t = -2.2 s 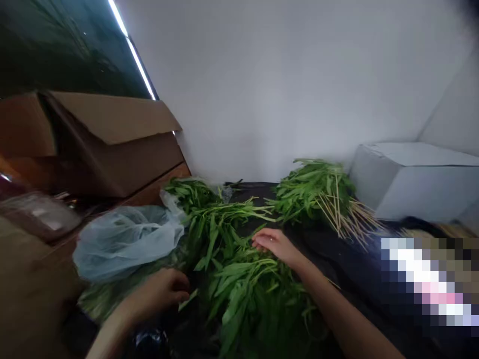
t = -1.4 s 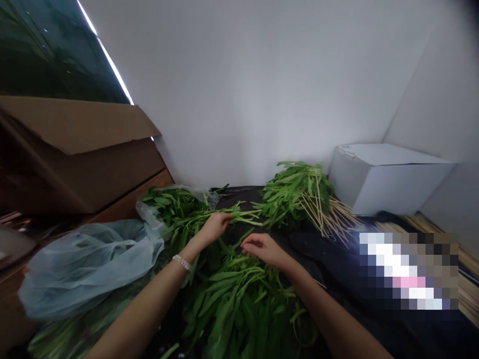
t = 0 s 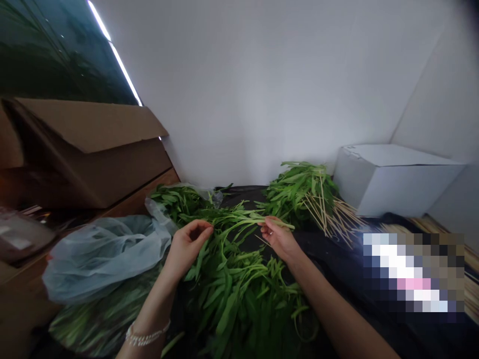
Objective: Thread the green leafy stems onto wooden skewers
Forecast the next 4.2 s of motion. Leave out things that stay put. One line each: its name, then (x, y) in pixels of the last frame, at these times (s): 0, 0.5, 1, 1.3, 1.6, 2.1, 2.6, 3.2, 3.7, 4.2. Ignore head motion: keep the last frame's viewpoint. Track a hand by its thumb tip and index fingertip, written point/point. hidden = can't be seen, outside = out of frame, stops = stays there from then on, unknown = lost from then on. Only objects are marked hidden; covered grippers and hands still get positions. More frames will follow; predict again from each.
leafy green stem: (237, 231) (237, 236) (235, 238) (234, 238) (234, 238) (229, 236) (230, 237) (237, 244) (238, 248) (230, 236)
left hand: (213, 229)/(211, 230) (224, 241)/(228, 240) (231, 247)/(231, 255) (229, 247)/(233, 254) (228, 249)/(229, 254) (196, 233)/(198, 236) (223, 228)/(222, 225) (235, 243)/(233, 244) (236, 253)/(240, 253) (223, 239)/(226, 242)
right hand: (267, 220)/(267, 220) (265, 218)/(265, 222) (265, 219)/(265, 222) (265, 219)/(264, 220) (264, 220)/(263, 221) (261, 222)/(260, 223) (260, 222)/(259, 224) (260, 221)/(261, 229) (255, 224)/(260, 233) (250, 230)/(251, 234)

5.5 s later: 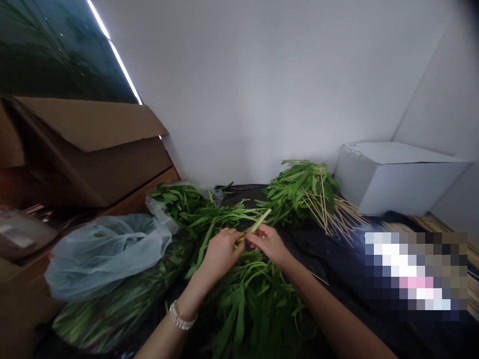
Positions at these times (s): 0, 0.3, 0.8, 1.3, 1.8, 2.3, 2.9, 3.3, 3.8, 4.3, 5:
leafy green stem: (234, 244) (233, 242) (215, 238) (232, 280) hidden hidden hidden hidden hidden hidden hidden
leafy green stem: hidden hidden hidden hidden hidden hidden (213, 209) (232, 206) (238, 227) (241, 219) (228, 231)
short pale stem end: hidden hidden (275, 217) (258, 227) (182, 251) hidden hidden hidden hidden hidden hidden
left hand: (242, 241)/(246, 242) (242, 241)/(242, 250) (233, 229)/(238, 230) (250, 244)/(252, 226) (178, 264)/(189, 257) unknown
right hand: (246, 236)/(248, 235) (244, 240)/(246, 241) (261, 222)/(260, 224) (254, 231)/(251, 232) (251, 238)/(247, 235) (257, 241)/(255, 243) (258, 242)/(258, 245) (252, 233)/(250, 228) (265, 217)/(267, 223) (262, 224)/(263, 220) (256, 229)/(256, 225)

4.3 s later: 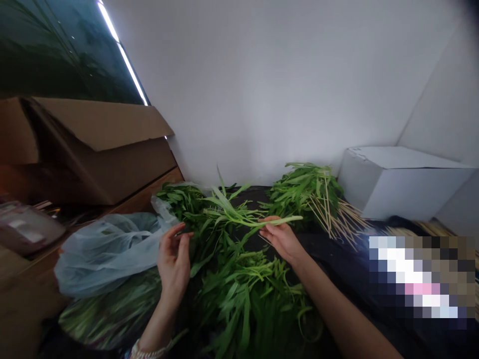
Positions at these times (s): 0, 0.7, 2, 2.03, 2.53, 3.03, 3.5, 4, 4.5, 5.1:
leafy green stem: (245, 219) (234, 231) (231, 227) (231, 227) (236, 229) (236, 234) (234, 223) (238, 228) (245, 239) (241, 239)
left hand: (188, 235)/(184, 226) (196, 236)/(192, 232) (191, 225)/(193, 224) (188, 224)/(189, 222) (231, 233)/(234, 232) (229, 237)/(231, 237) (202, 222)/(206, 227) (233, 224)/(234, 221) (247, 241)/(247, 234) (245, 238)/(249, 233)
right hand: (267, 226)/(268, 221) (260, 230)/(260, 226) (265, 227)/(263, 221) (266, 226)/(264, 219) (262, 230)/(258, 223) (259, 231)/(255, 225) (265, 225)/(264, 220) (263, 224)/(262, 222) (261, 224)/(261, 231) (260, 225)/(262, 233)

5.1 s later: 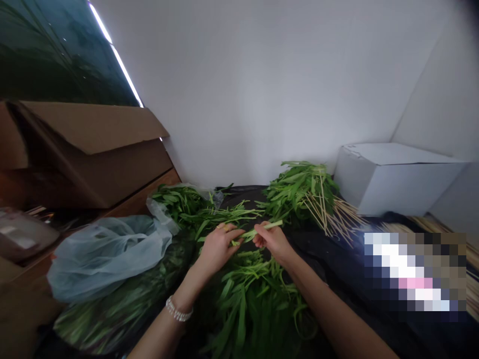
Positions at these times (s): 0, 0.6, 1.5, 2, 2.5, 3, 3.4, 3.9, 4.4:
leafy green stem: (237, 239) (229, 222) (232, 238) (231, 240) (225, 240) (226, 272) hidden hidden hidden
short pale stem end: hidden hidden hidden hidden (252, 232) (256, 227) (247, 233) (133, 340) hidden
left hand: (241, 238)/(245, 234) (206, 221)/(210, 226) (245, 238)/(247, 236) (245, 244)/(244, 243) (231, 226)/(231, 233) (254, 258)/(250, 234) (247, 235)/(248, 230) (199, 259)/(203, 254) unknown
right hand: (255, 225)/(258, 233) (263, 221)/(262, 219) (250, 236)/(251, 236) (250, 241)/(251, 243) (255, 230)/(253, 238) (258, 231)/(251, 225) (250, 240)/(247, 217) (251, 236)/(246, 235) (252, 238)/(248, 238)

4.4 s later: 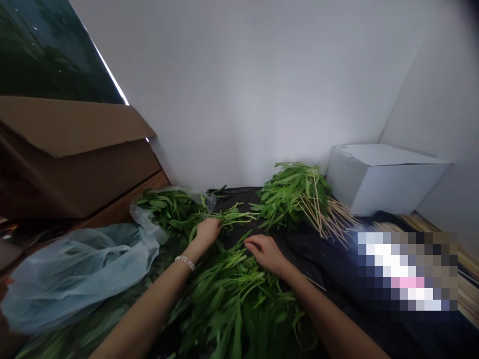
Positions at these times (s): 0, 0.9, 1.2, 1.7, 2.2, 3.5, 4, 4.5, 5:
thin leafy green stem: hidden (229, 232) (230, 234) (230, 237) (230, 239) (229, 242) hidden hidden hidden
curved leafy green stem: hidden hidden hidden hidden hidden hidden (220, 220) (217, 216) (232, 234)
right hand: (247, 245)/(242, 245) (262, 224)/(259, 223) (261, 225)/(258, 224) (257, 228)/(255, 226) (258, 227)/(256, 226) (248, 237)/(246, 238) (241, 244)/(239, 250) (244, 240)/(241, 246) (247, 237)/(248, 229)

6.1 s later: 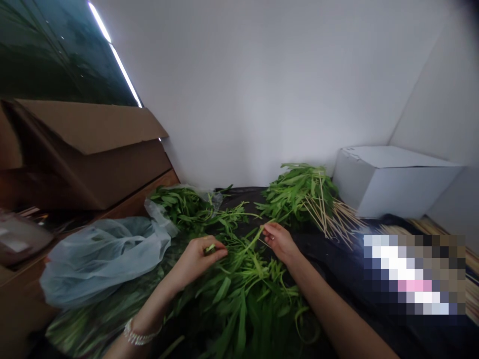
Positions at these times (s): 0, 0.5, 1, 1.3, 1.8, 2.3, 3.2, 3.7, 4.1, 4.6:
curved leafy green stem: (242, 250) (248, 251) (241, 241) (241, 241) (237, 240) (235, 245) (239, 241) (238, 236) (239, 250) (239, 250)
left hand: (228, 253)/(228, 256) (244, 248)/(246, 253) (233, 238)/(235, 237) (239, 242)/(242, 241) (227, 242)/(230, 244) (204, 221)/(206, 229) (248, 237)/(248, 237) (236, 234)/(238, 238) (208, 215)/(210, 221) (223, 230)/(222, 231)
right hand: (265, 226)/(267, 226) (266, 227)/(264, 218) (264, 227)/(263, 221) (262, 227)/(262, 222) (259, 227)/(257, 228) (264, 224)/(262, 227) (260, 226)/(258, 229) unknown

